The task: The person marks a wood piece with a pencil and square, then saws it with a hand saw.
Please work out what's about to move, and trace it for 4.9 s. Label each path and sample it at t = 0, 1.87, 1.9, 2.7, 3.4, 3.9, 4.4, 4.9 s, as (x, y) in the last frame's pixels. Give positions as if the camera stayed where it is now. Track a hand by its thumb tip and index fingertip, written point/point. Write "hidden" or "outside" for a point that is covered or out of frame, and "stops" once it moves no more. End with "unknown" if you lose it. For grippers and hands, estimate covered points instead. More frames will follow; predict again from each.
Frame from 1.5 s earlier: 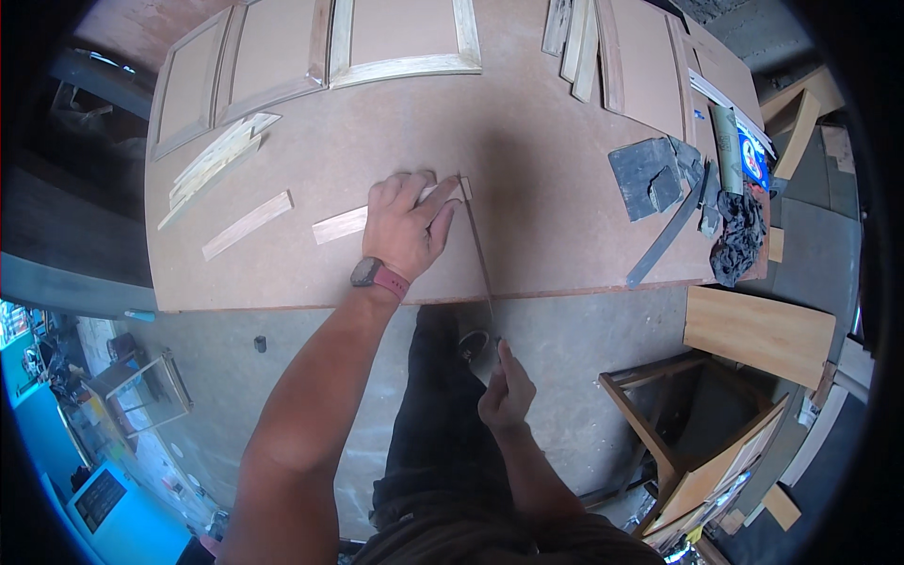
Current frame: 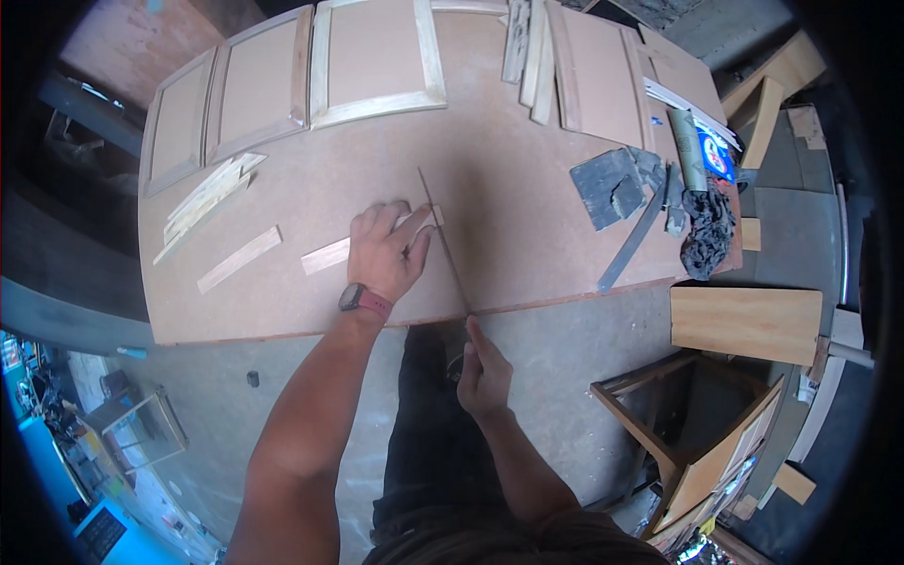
hand saw: (452, 266) (453, 264) (453, 263) (457, 250) (453, 260) (453, 273) (461, 290) (456, 275)
left hand: (426, 231)/(427, 210) (412, 188)/(405, 201) stops
right hand: (472, 345)/(474, 319) (474, 342)/(477, 316) (475, 342)/(477, 316) (481, 347)/(484, 321) (476, 349)/(475, 323) (471, 355)/(474, 331) (480, 366)/(482, 342) (477, 362)/(478, 339)

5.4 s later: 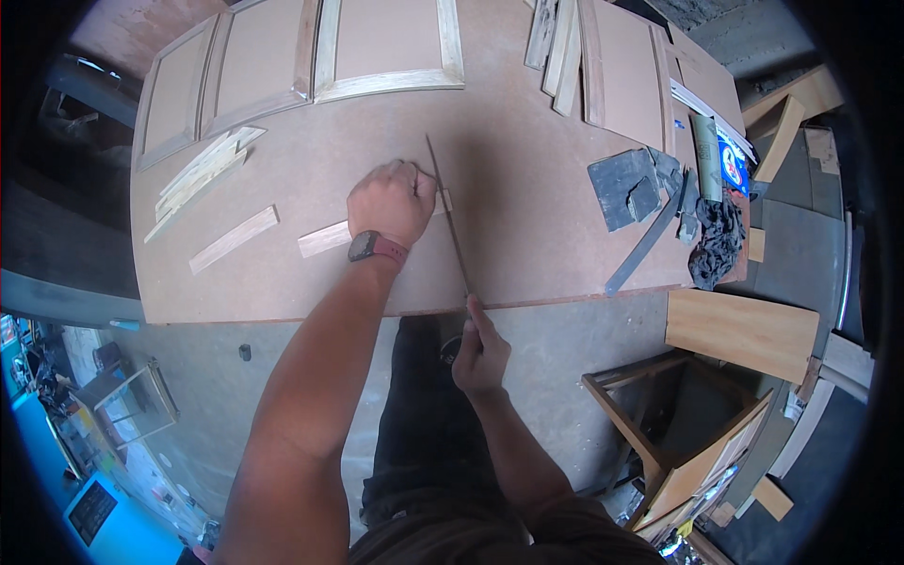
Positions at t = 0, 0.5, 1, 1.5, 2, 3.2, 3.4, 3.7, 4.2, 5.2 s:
hand saw: (456, 237) (459, 244) (465, 279) (463, 269) (457, 240) (451, 230) (465, 273) (462, 269) (470, 281) (453, 232)
right hand: (472, 328)/(476, 302) (476, 334)/(477, 306) (478, 365)/(482, 342) (475, 358)/(480, 336) (474, 332)/(477, 307) (473, 325)/(473, 298) (480, 355)/(482, 330) (472, 350)/(476, 325) (477, 360)/(482, 336) (471, 328)/(473, 303)

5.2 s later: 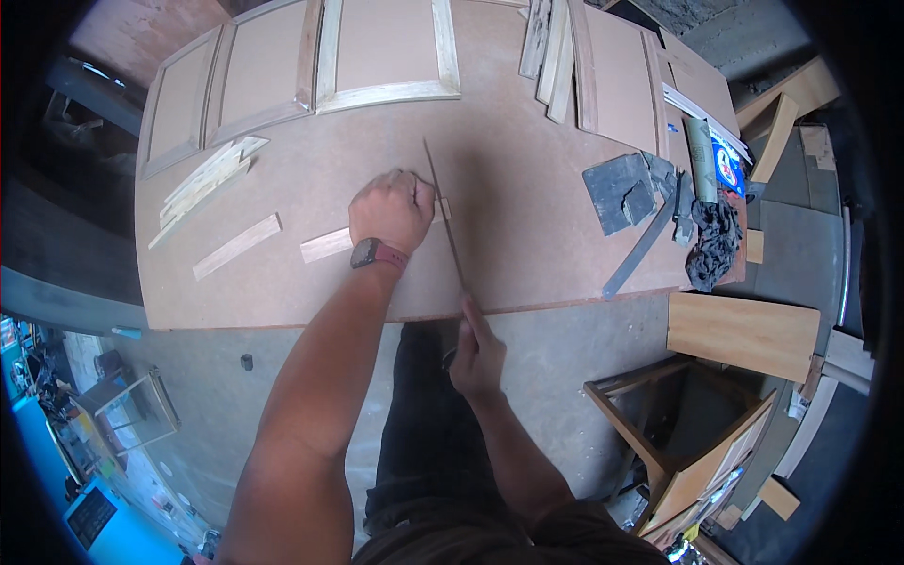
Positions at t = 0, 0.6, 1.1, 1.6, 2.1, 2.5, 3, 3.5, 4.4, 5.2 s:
hand saw: (451, 237) (462, 279) (451, 238) (456, 252) (460, 275) (458, 273) (454, 254) (448, 243) (461, 292) (453, 260)
right hand: (469, 333)/(471, 307) (476, 364)/(476, 339) (472, 333)/(475, 305) (472, 343)/(475, 316) (478, 362)/(480, 336) (476, 356)/(479, 330) (469, 351)/(470, 324) (466, 338)/(469, 311) (474, 371)/(476, 347) (468, 349)/(470, 321)

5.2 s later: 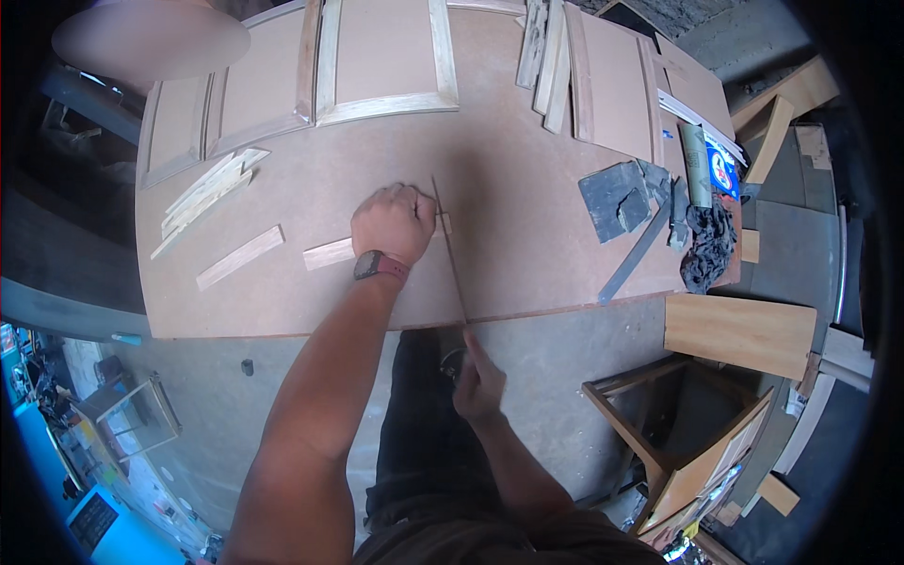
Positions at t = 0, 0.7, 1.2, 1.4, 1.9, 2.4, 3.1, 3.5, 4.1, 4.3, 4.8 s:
hand saw: (455, 270) (463, 300) (457, 268) (460, 289) (465, 288) (452, 253) (458, 281) (459, 290) (452, 254) (458, 297) (464, 308)
right hand: (469, 356)/(472, 329) (474, 383)/(475, 357) (474, 358)/(476, 332) (478, 368)/(478, 344) (480, 370)/(480, 345) (469, 341)/(470, 315) (467, 363)/(470, 337) (468, 373)/(470, 348) (464, 343)/(466, 317) (471, 378)/(475, 354) (469, 380)/(472, 355)

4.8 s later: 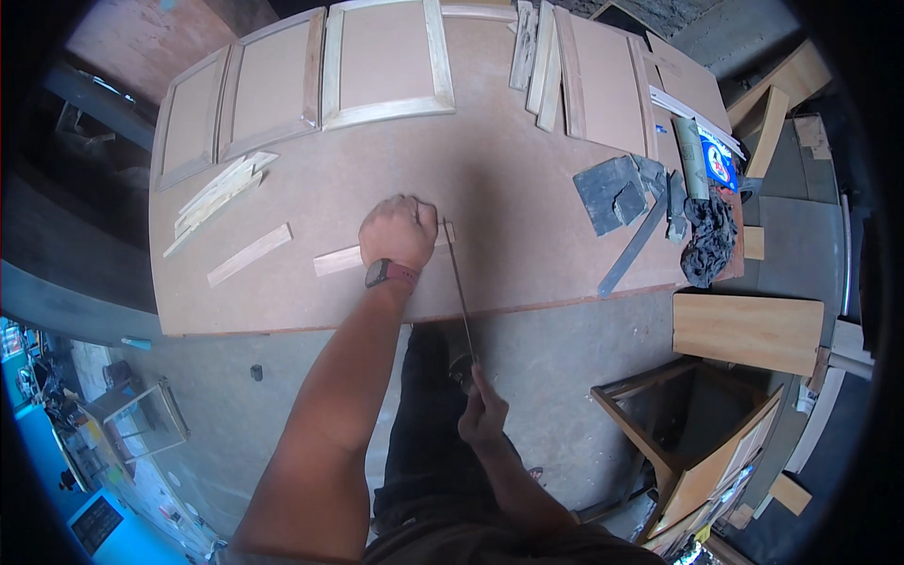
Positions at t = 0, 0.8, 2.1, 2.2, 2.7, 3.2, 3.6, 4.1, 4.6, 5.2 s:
hand saw: (463, 302) (463, 298) (450, 246) (458, 285) (462, 310) (454, 270) (454, 273) (452, 259) (451, 265) (458, 276)
right hand: (470, 373)/(472, 348) (471, 376)/(473, 354) (459, 327)/(463, 302) (468, 362)/(471, 338) (471, 390)/(473, 366) (463, 358)/(465, 336) (467, 361)/(469, 341) (460, 350)/(462, 327) (469, 347)/(468, 323) (474, 363)/(476, 339)

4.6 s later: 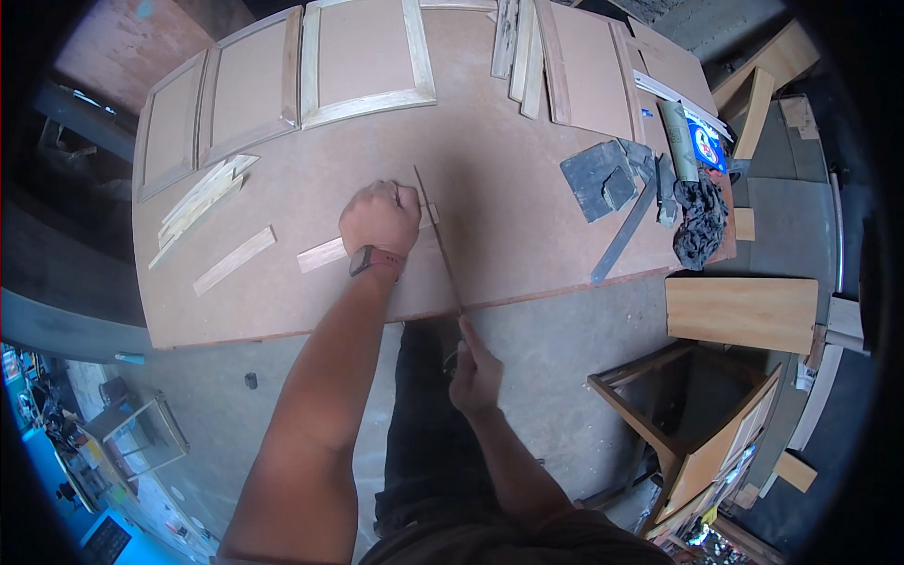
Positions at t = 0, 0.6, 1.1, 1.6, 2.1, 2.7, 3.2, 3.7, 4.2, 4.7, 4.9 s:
hand saw: (444, 260) (451, 271) (447, 249) (458, 282) (440, 237) (455, 275) (448, 262) (449, 256) (458, 311) (452, 271) (453, 288)
flat light wood strip: (369, 239) (369, 237) (370, 234) (371, 238) (368, 236) (369, 233) (378, 254) stops
left hand: (400, 187)/(394, 200) (404, 182)/(397, 194) (404, 183)/(397, 195) (406, 183)/(399, 195) (402, 185)/(395, 197) (397, 176)/(391, 191) (413, 208)/(405, 221) stops
right hand: (466, 343)/(464, 318) (472, 359)/(473, 334) (470, 343)/(469, 319) (476, 355)/(476, 331) (466, 327)/(465, 303) (479, 353)/(479, 327) (465, 350)/(465, 325) (463, 351)/(464, 326) (470, 381)/(472, 358) (471, 357)/(470, 332) (463, 360)/(464, 336)

